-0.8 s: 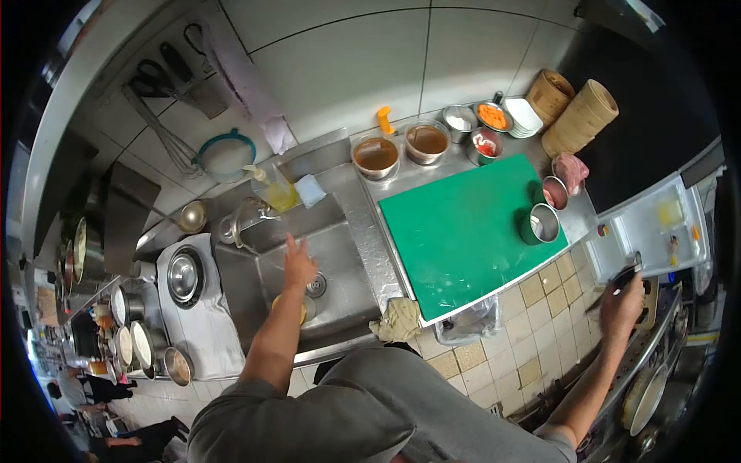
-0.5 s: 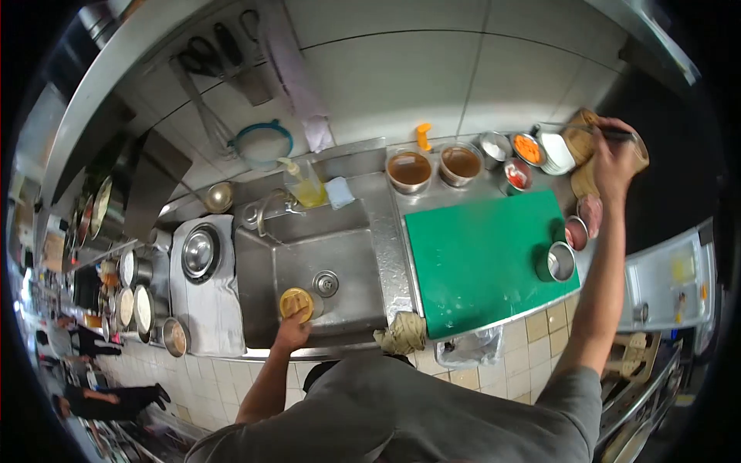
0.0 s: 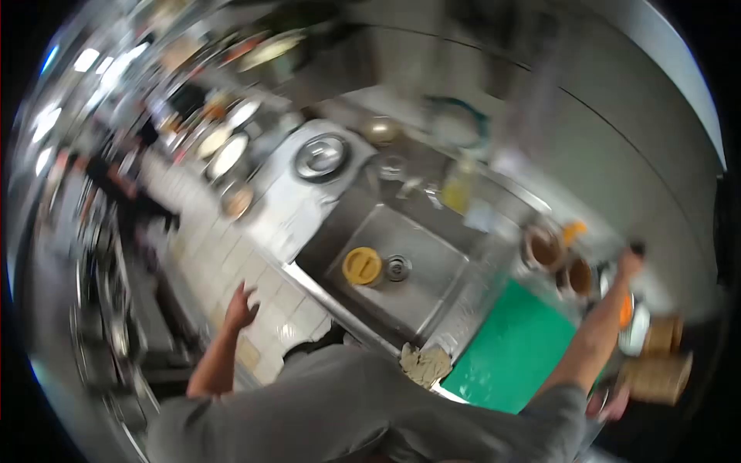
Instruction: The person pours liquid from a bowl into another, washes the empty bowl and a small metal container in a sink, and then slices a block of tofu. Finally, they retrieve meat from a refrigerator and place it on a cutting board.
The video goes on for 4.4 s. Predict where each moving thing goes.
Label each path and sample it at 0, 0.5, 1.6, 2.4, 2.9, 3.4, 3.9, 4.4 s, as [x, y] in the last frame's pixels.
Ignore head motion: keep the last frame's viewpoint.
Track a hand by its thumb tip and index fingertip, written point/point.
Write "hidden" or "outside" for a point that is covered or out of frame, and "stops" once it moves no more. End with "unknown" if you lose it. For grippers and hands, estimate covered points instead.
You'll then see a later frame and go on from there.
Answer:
black-handled knife: [636, 251] hidden hidden [604, 264] stops
container with yellow lid: [362, 266] [362, 266] [362, 266] [362, 266] [363, 269] [347, 268] stops
large steel strainer bowl: [322, 159] [322, 159] [300, 195] [363, 219] [421, 293] [406, 275] stops
small steel bowl: [321, 155] [321, 155] [298, 196] [301, 149] stops
left hand: [258, 301]/[255, 284] [299, 183]/[298, 186] [288, 183]/[284, 177] [287, 153]/[286, 156] [366, 265]/[379, 254] [362, 268]/[362, 257] [392, 201]/[394, 203] [382, 254]/[381, 254]
right hand: [624, 246]/[626, 252] [600, 246]/[606, 241] [389, 223]/[390, 223] [375, 229]/[374, 234] [415, 302]/[416, 308] [448, 334]/[449, 330] [600, 430]/[601, 432] [621, 405]/[622, 413]

